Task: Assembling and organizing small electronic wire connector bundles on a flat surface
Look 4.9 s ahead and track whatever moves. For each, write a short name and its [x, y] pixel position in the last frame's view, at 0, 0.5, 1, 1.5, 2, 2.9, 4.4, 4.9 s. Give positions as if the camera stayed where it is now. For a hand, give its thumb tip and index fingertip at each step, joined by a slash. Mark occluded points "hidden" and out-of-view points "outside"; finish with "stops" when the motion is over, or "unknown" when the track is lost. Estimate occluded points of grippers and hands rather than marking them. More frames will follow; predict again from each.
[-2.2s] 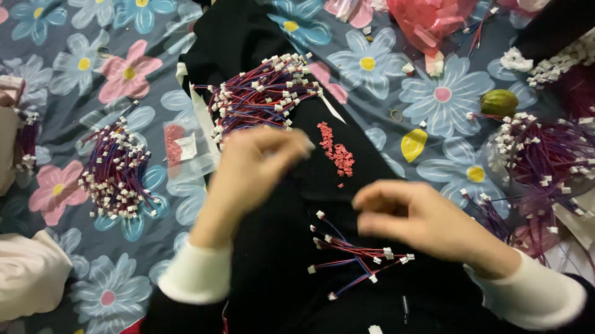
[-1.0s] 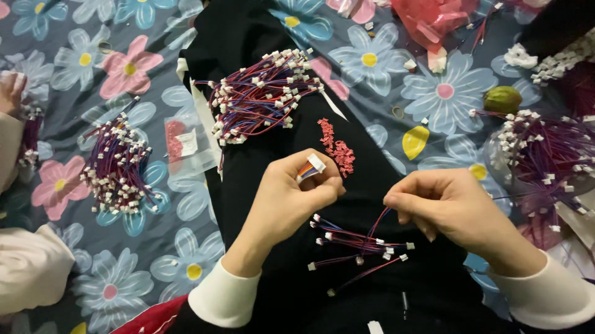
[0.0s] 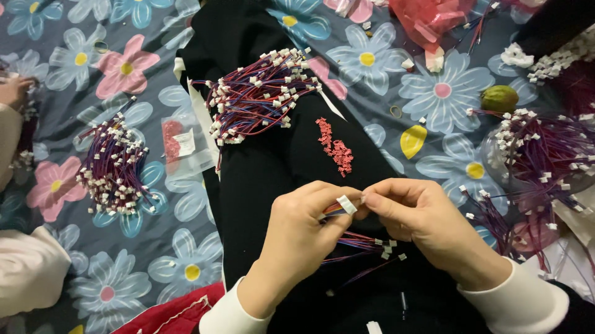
white connector tool with short multicolored wires: [342, 206] [339, 206] [349, 210] [349, 193] [348, 181] [334, 187] [323, 204] [344, 197]
red and blue wire with white plugs: hidden hidden hidden [351, 235] [356, 240] [349, 181] [337, 229] [333, 226]
left hand: [348, 211]/[361, 198] [369, 218]/[371, 201] [356, 210]/[365, 197] [285, 113]/[283, 94] [344, 179]/[341, 175] [343, 187]/[345, 175] [341, 197]/[346, 191] [345, 200]/[352, 182]
right hand: [367, 197]/[360, 208] [369, 197]/[365, 210] [362, 204]/[354, 216] [375, 234]/[380, 236] [378, 243]/[383, 241] [351, 179]/[345, 187] [350, 187]/[341, 192] [358, 190]/[348, 186]

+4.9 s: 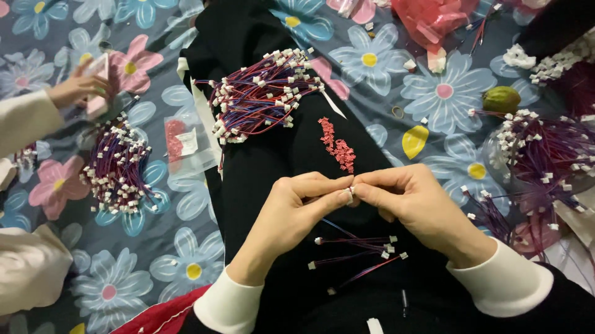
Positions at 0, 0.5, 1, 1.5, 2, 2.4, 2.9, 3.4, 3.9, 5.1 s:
white connector tool with short multicolored wires: [346, 196] [339, 175] [333, 158] [339, 160] [342, 164] [335, 158] [337, 159] [343, 177] [337, 178] [339, 190]
red and blue wire with white plugs: hidden [355, 241] [355, 241] [360, 242] [368, 221] [339, 196] [350, 172] [360, 173] [354, 177] [350, 182]
left hand: [347, 199]/[354, 181] [282, 102]/[281, 98] [333, 155]/[331, 151] [326, 154]/[325, 154] [334, 171]/[348, 154] [337, 169]/[344, 157] [342, 169]/[348, 161] [347, 177]/[359, 166] [347, 180]/[356, 170] [341, 190]/[355, 169]
right hand: [360, 189]/[350, 186] [387, 254]/[388, 240] [388, 249]/[388, 243] [394, 248]/[396, 244] [389, 202]/[377, 199] [367, 180]/[360, 175] [350, 170]/[341, 170] [358, 172]/[348, 170] [361, 173]/[349, 166] [361, 181]/[354, 184]

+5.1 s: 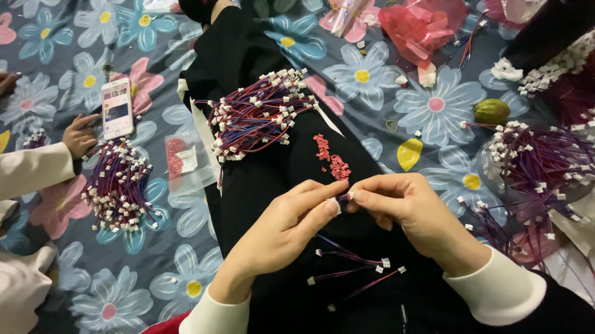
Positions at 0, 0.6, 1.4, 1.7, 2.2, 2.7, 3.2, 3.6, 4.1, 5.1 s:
white connector tool with short multicolored wires: [333, 206] [321, 169] [321, 175] [329, 180] [346, 201] [338, 200] [345, 209] [337, 205] [335, 211] [343, 217]
red and blue wire with white plugs: [353, 257] [353, 257] [355, 258] [347, 221] [361, 197] [356, 198] [360, 202] [356, 201] [354, 202] [351, 210]
left hand: [334, 206]/[348, 185] [321, 175]/[325, 165] [312, 183]/[320, 174] [336, 189]/[342, 191] [350, 200]/[361, 193] [344, 201]/[352, 194] [347, 204]/[358, 192] [349, 203]/[356, 190] [343, 212]/[352, 204] [342, 218]/[356, 196]
right hand: [355, 196]/[349, 198] [353, 206]/[341, 203] [384, 265]/[390, 261] [367, 217]/[355, 217] [366, 198]/[360, 201] [360, 195]/[351, 202] [365, 198]/[356, 210] [362, 197]/[354, 208] [359, 204]/[350, 200] [357, 210]/[349, 212]

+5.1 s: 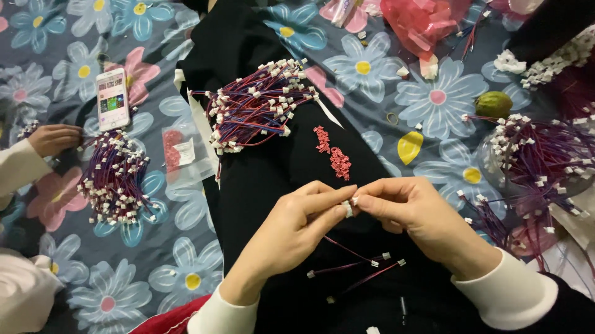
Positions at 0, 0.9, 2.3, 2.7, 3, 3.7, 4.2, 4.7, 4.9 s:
white connector tool with short multicolored wires: [345, 209] [345, 179] [328, 188] [336, 199] [341, 205] [349, 205] [295, 138] [348, 187] [348, 188]
red and blue wire with white plugs: [346, 249] [340, 240] [355, 187] [356, 191] [355, 193] [353, 198] hidden hidden hidden
left hand: [344, 210]/[359, 188] [344, 175]/[343, 172] [350, 193]/[355, 183] [346, 203]/[357, 193] [340, 205]/[354, 194] [349, 205]/[358, 188] [296, 140]/[296, 135] [342, 186]/[340, 185] [341, 191]/[339, 185]
right hand: [359, 202]/[350, 204] [374, 252]/[375, 248] [362, 189]/[355, 190] [363, 192]/[359, 172] [360, 192]/[350, 195] [356, 197]/[347, 198] [367, 233]/[360, 223] [383, 259]/[386, 250] [385, 250]/[389, 248]

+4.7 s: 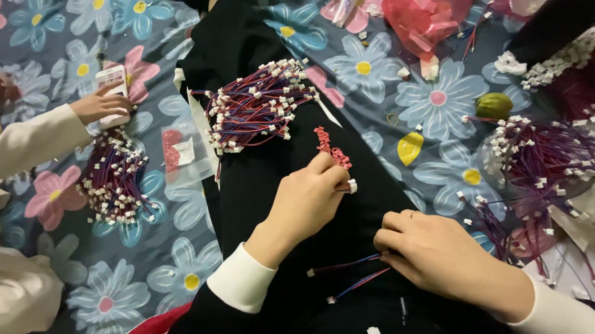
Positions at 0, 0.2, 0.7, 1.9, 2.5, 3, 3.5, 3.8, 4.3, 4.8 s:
white connector tool with short multicolored wires: [349, 186] [347, 188] [338, 178] [349, 192] [338, 205] [335, 209] [347, 204] [318, 162] [383, 186] [382, 188]
red and blue wire with white plugs: [347, 264] [351, 257] [357, 201] [368, 184] [358, 196] [359, 198] [353, 195] hidden hidden hidden
red and blue wire with white plugs: [364, 279] [364, 279] [364, 279] [364, 279] [364, 279] [364, 279] [364, 279] [364, 279] [371, 281] [374, 256]
left hand: [343, 186]/[340, 184] [341, 191]/[340, 185] [344, 192]/[339, 181] [357, 197]/[367, 181] [340, 206]/[352, 197] [366, 220]/[362, 199] [353, 206]/[359, 189] [318, 166]/[319, 154] [381, 186]/[370, 188] [368, 198]/[378, 187]
right hand: [383, 258]/[386, 249] [385, 250]/[389, 248] [376, 200]/[368, 190] [369, 187]/[361, 190] [361, 195]/[356, 203] [362, 197]/[359, 205] [353, 197]/[353, 214] [364, 198]/[354, 191] [404, 263]/[402, 264] [398, 245]/[392, 246]

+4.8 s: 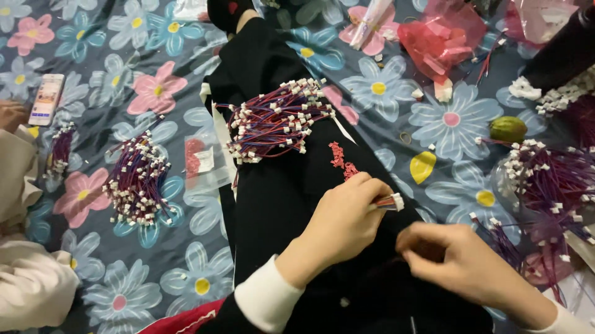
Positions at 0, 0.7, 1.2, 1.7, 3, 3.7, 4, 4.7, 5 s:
white connector tool with short multicolored wires: [391, 202] [350, 222] [341, 226] [333, 226] [269, 158] [287, 208] stops
large bundle of red and blue connector wires: [276, 120] [276, 120] [276, 120] [276, 120] [276, 120] [287, 114] [290, 115] [270, 98] [243, 92]
red and blue wire with white plugs: [381, 267] [359, 219] [337, 222] [335, 216] hidden hidden hidden hidden hidden
left hand: [377, 210]/[388, 201] [349, 226]/[362, 212] [333, 227]/[338, 214] [332, 219]/[335, 208] [273, 157]/[273, 146] [291, 169]/[283, 75] [278, 140]/[292, 66] [267, 101]/[261, 51] [249, 102]/[239, 49]
right hand: [406, 259]/[400, 259] [376, 215]/[368, 218] [359, 215]/[352, 220] [360, 207]/[351, 215] [310, 113]/[306, 105] [303, 187]/[299, 169] [302, 188]/[303, 165] [289, 136]/[295, 116] [286, 99]/[292, 69]

